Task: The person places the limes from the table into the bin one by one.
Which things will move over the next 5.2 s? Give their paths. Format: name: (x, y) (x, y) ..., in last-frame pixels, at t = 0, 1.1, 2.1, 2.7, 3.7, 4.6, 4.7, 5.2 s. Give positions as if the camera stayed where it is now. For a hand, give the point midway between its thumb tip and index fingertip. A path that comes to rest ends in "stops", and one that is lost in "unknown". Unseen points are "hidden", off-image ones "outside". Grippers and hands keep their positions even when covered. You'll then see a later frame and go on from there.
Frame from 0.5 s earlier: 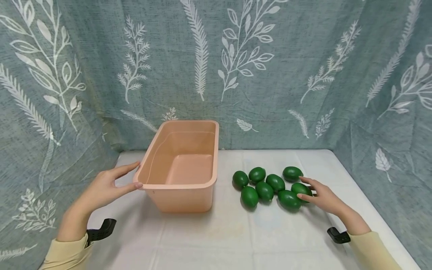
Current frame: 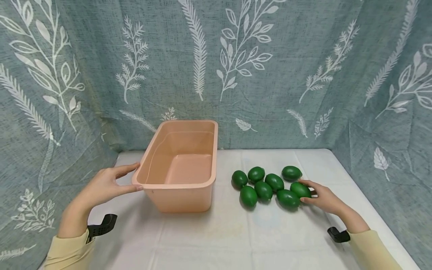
green lime: (301, 191) (299, 178) (267, 153) (245, 146) (198, 144) (182, 167) (180, 170) (170, 183)
right hand: (288, 187) (286, 174) (257, 151) (235, 144) (189, 142) (215, 143) (221, 145) (248, 157)

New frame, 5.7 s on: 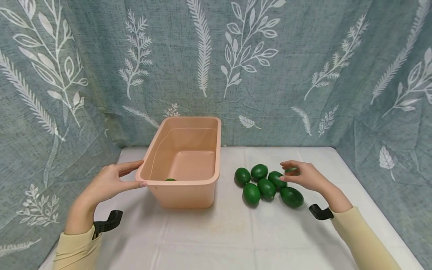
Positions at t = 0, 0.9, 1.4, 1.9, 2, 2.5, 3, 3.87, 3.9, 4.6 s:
green lime: (292, 197) (292, 197) (293, 194) (293, 177) (291, 173) (277, 158) (258, 147) (214, 137) (213, 137) (187, 142)
right hand: (270, 169) (279, 193) (280, 190) (282, 174) (279, 170) (267, 155) (247, 144) (205, 136) (204, 135) (180, 136)

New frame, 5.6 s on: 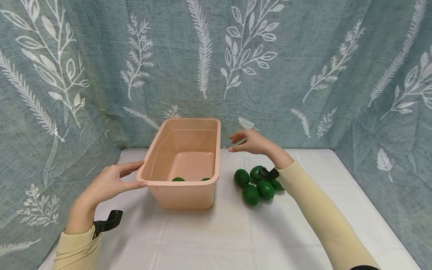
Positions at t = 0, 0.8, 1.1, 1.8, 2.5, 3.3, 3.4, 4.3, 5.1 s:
green lime: (293, 172) (293, 172) (293, 172) (295, 173) (294, 172) (284, 158) (281, 155) (246, 132) (206, 127)
right hand: (220, 144) (264, 155) (277, 157) (283, 168) (281, 168) (273, 154) (270, 152) (235, 130) (201, 123)

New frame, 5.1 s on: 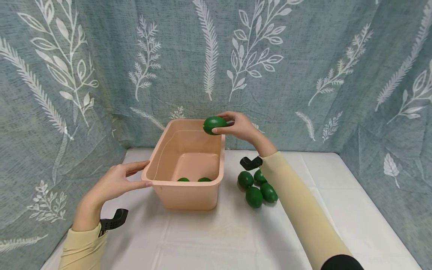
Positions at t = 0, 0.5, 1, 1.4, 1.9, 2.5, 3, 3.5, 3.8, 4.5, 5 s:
green lime: (215, 125) (196, 130) (202, 153) stops
green lime: (283, 184) (283, 184) (283, 184) (283, 184) (283, 184) (283, 184) (283, 184) (282, 184) (283, 183) (284, 178) (279, 165)
right hand: (206, 124) (188, 129) (186, 133) (201, 134) (225, 139) (254, 153) (271, 169) (272, 180) (272, 180) (272, 175) (268, 162)

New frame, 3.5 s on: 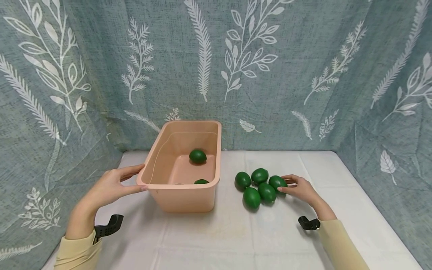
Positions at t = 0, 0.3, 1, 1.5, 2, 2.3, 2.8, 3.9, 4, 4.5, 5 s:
green lime: (278, 184) (278, 184) (279, 179) (274, 166) (263, 151) (254, 145) (232, 136) (185, 140) (186, 169) stops
right hand: (269, 180) (269, 180) (269, 175) (265, 163) (255, 149) (246, 143) (225, 134) (183, 133) (183, 133) (205, 136) (226, 142)

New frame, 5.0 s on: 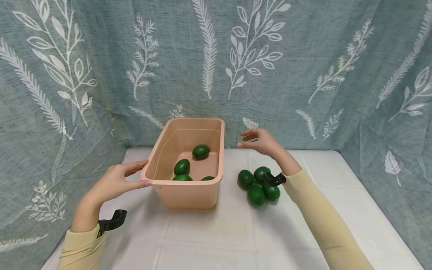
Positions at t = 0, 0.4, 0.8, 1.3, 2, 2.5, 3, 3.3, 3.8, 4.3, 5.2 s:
green lime: (271, 191) (271, 191) (271, 191) (271, 191) (271, 190) (271, 190) (271, 177) (266, 168) (255, 154) (240, 145) (212, 137)
right hand: (230, 140) (244, 150) (254, 162) (261, 176) (260, 185) (261, 185) (261, 172) (256, 163) (246, 150) (230, 141) (204, 133)

